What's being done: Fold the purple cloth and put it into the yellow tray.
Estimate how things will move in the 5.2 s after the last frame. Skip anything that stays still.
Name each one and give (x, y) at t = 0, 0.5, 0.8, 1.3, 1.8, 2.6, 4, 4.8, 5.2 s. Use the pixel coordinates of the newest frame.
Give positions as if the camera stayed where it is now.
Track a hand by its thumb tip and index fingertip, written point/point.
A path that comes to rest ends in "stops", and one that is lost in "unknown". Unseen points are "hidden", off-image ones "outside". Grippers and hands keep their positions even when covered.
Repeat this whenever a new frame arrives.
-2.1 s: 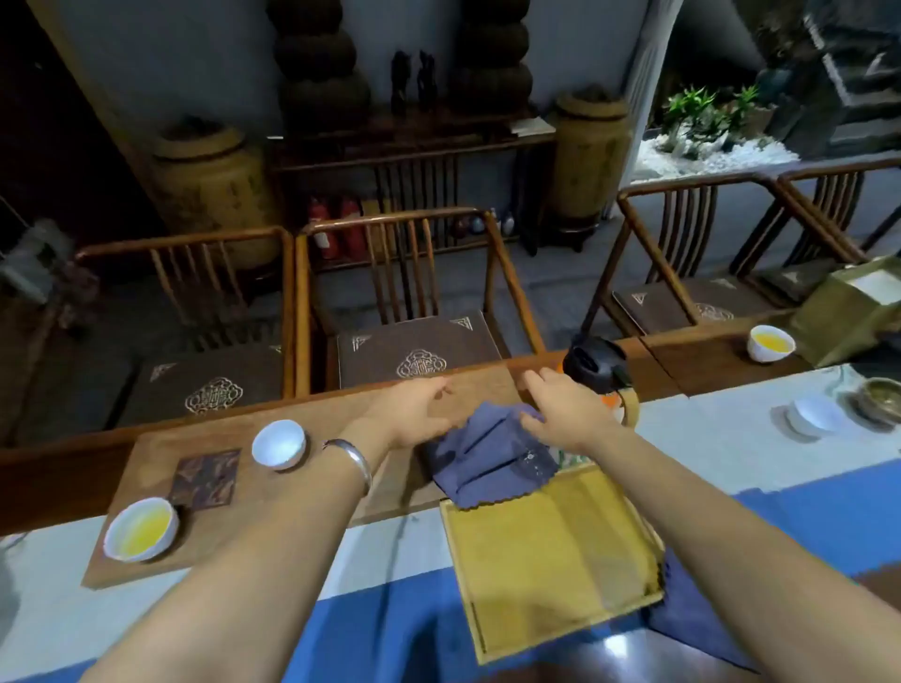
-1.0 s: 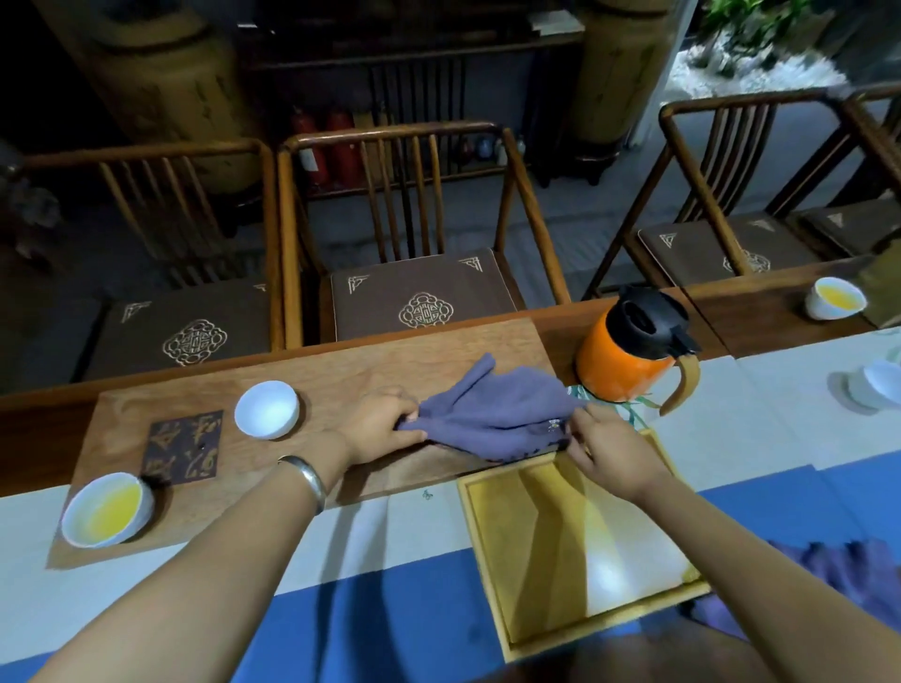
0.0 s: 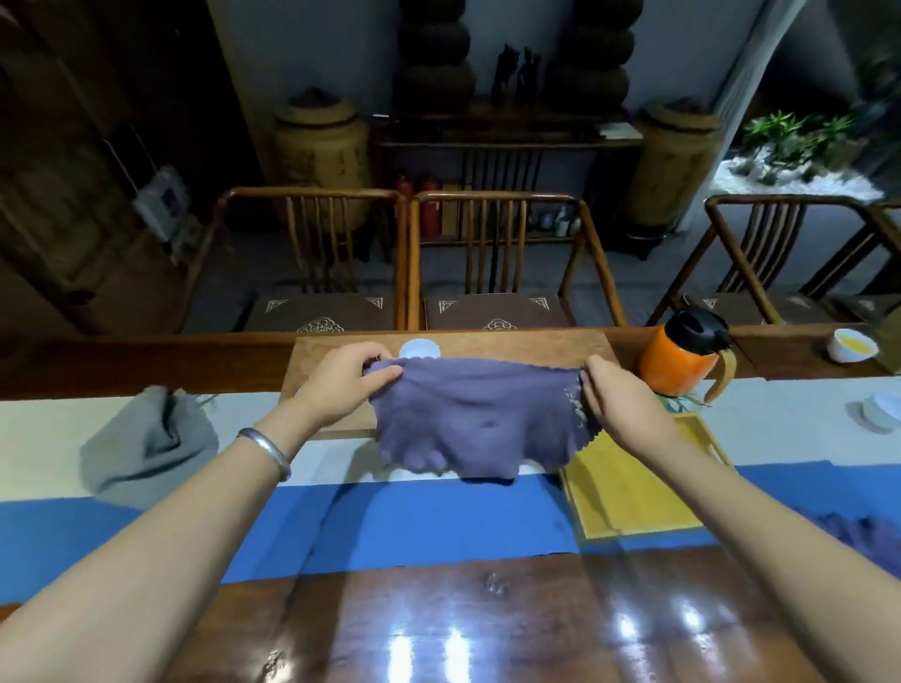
gray-purple cloth with small floral print: (481, 414) (454, 427) (428, 557) (426, 587) (427, 581) (429, 581) (428, 553) (459, 544) (507, 550)
left hand: (398, 368)/(394, 380) (353, 390)/(343, 407) (337, 550)/(316, 564) (346, 560)/(336, 575) (337, 535)/(331, 542) (314, 629)/(317, 622) (334, 546)/(312, 593) (416, 520)/(416, 509) (491, 520)/(498, 520)
right hand: (581, 377)/(591, 389) (543, 413)/(576, 417) (537, 566)/(563, 564) (516, 565)/(525, 571) (512, 530)/(523, 534) (537, 621)/(534, 609) (441, 562)/(441, 551) (454, 563)/(451, 551) (515, 541)/(516, 551)

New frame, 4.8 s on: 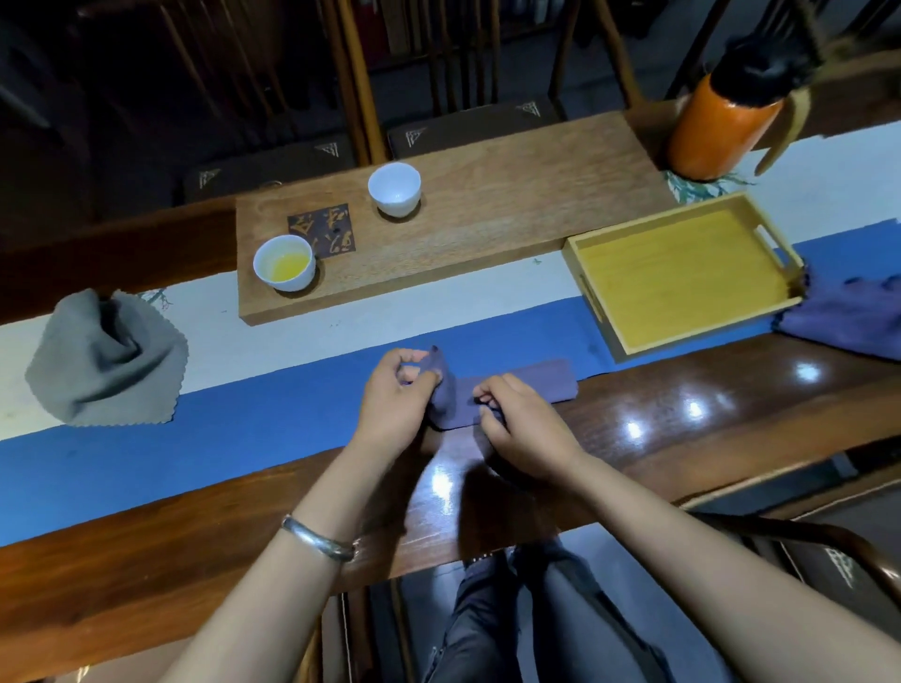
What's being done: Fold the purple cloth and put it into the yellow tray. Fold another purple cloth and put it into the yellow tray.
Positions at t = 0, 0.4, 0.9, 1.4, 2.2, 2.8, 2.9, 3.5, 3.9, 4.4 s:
gray-purple cloth with small floral print: (486, 387) (538, 383) (516, 380) (525, 380) (700, 241) (731, 234) (723, 231) (701, 229) stops
left hand: (431, 373)/(428, 362) (516, 356)/(524, 355) (473, 388)/(449, 390) (503, 376)/(494, 375) (652, 226)/(638, 240) (688, 233)/(683, 244) (682, 230)/(676, 240) (659, 226)/(656, 239) (656, 218)/(655, 235) (844, 214)/(832, 210)
right hand: (484, 408)/(478, 397) (549, 372)/(550, 382) (564, 373)/(572, 373) (568, 373)/(580, 381) (757, 225)/(765, 208) (769, 213)/(768, 197) (757, 213)/(756, 197) (734, 208)/(743, 198) (764, 194)/(774, 190) outside

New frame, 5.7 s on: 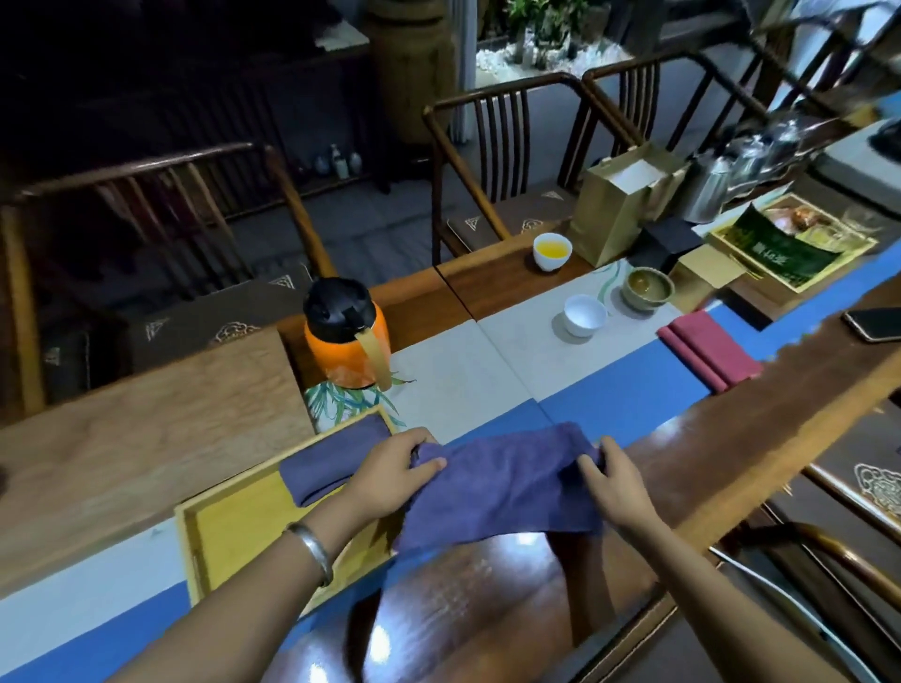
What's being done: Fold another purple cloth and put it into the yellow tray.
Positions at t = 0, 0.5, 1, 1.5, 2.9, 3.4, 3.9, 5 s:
bright purple cloth: (504, 486) (248, 483) outside outside outside outside outside outside
left hand: (444, 458)/(426, 466) (131, 470)/(100, 495) outside outside outside outside outside outside
right hand: (582, 459)/(595, 471) (364, 395)/(364, 405) outside outside outside outside outside outside

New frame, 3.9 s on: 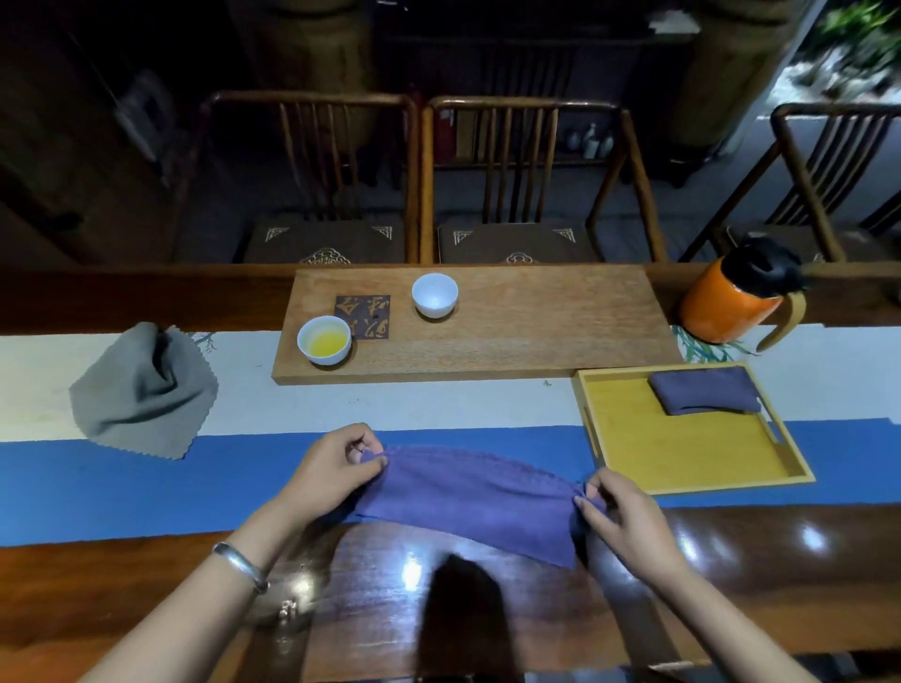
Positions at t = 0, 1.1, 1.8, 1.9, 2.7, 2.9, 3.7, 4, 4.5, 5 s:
bright purple cloth: (472, 501) (465, 510) (454, 506) (452, 508) (458, 509) (460, 507) (454, 484) (453, 485) (452, 486) (468, 474)
left hand: (382, 464)/(375, 461) (365, 484)/(356, 492) (367, 518)/(349, 534) (369, 515)/(353, 533) (350, 527)/(343, 534) (352, 527)/(345, 536) (356, 465)/(348, 479) (351, 474)/(338, 495) (367, 493)/(356, 497) (458, 434)/(449, 418)
right hand: (583, 501)/(601, 509) (564, 484)/(570, 480) (457, 509)/(461, 488) (450, 515)/(457, 492) (557, 568)/(556, 544) (567, 555)/(566, 549) (555, 459)/(554, 454) (550, 453)/(553, 450) (469, 499)/(468, 482) (487, 439)/(473, 462)

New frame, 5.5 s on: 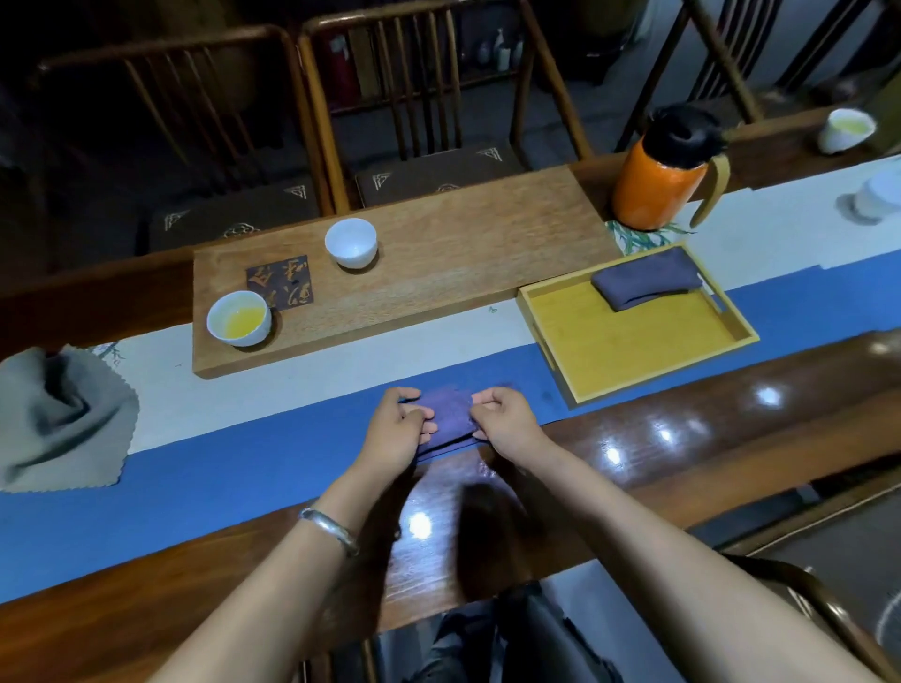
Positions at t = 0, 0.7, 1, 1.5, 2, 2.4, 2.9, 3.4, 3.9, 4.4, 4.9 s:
gray-purple cloth with small floral print: (646, 277) (646, 277) (646, 277) (646, 277) (646, 277) (646, 277) (641, 276) (659, 270) (682, 243) stops
bright purple cloth: (448, 417) (475, 403) (483, 393) (642, 283) (613, 252) (620, 250) (636, 235) stops
left hand: (413, 411)/(419, 396) (455, 407)/(430, 438) (465, 405)/(458, 413) (564, 310)/(561, 317) (541, 302)/(526, 315) (545, 303)/(541, 310) (630, 286)/(630, 278) (638, 298)/(635, 280) (651, 289)/(645, 273) (640, 290)/(634, 282) (635, 296)/(648, 275)
right hand: (472, 410)/(471, 407) (510, 404)/(533, 416) (512, 403)/(532, 413) (624, 321)/(617, 318) (597, 286)/(608, 295) (608, 285)/(614, 289) (665, 273)/(665, 259) (699, 285)/(689, 272) (682, 275)/(673, 267) (685, 277)/(664, 263) (678, 295)/(660, 274)

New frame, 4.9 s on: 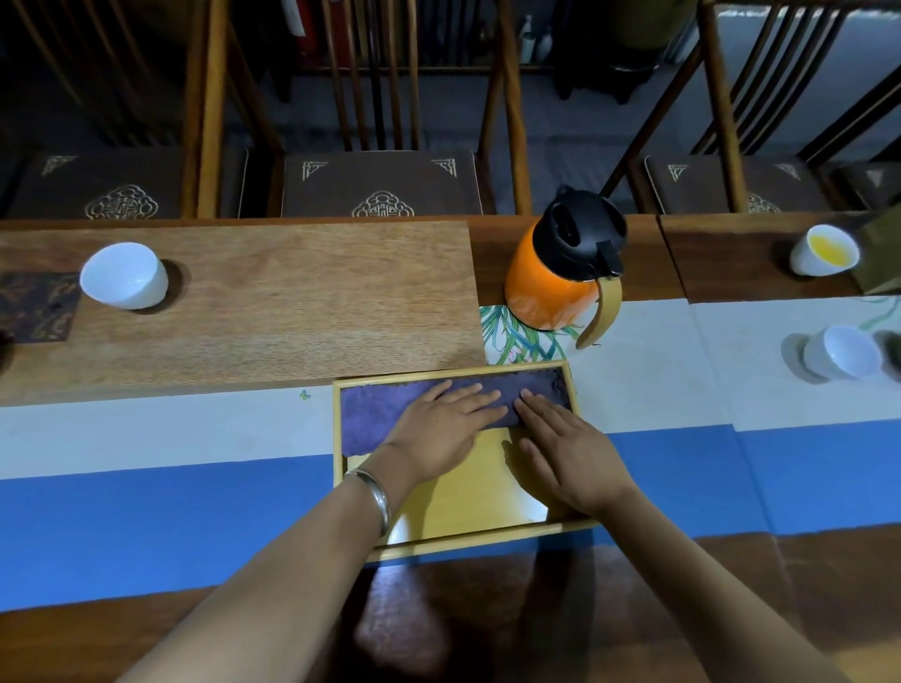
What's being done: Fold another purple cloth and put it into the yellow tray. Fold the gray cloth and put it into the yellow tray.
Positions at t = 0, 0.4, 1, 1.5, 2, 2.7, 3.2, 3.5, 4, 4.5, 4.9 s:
gray cloth: outside outside outside outside outside outside outside outside outside (66, 523) (104, 598)
left hand: (477, 424)/(506, 397) (379, 426)/(409, 395) outside outside outside outside outside outside outside outside outside
right hand: (523, 441)/(521, 400) (462, 433)/(460, 412) outside outside outside outside outside outside outside (64, 594)/(85, 599) outside

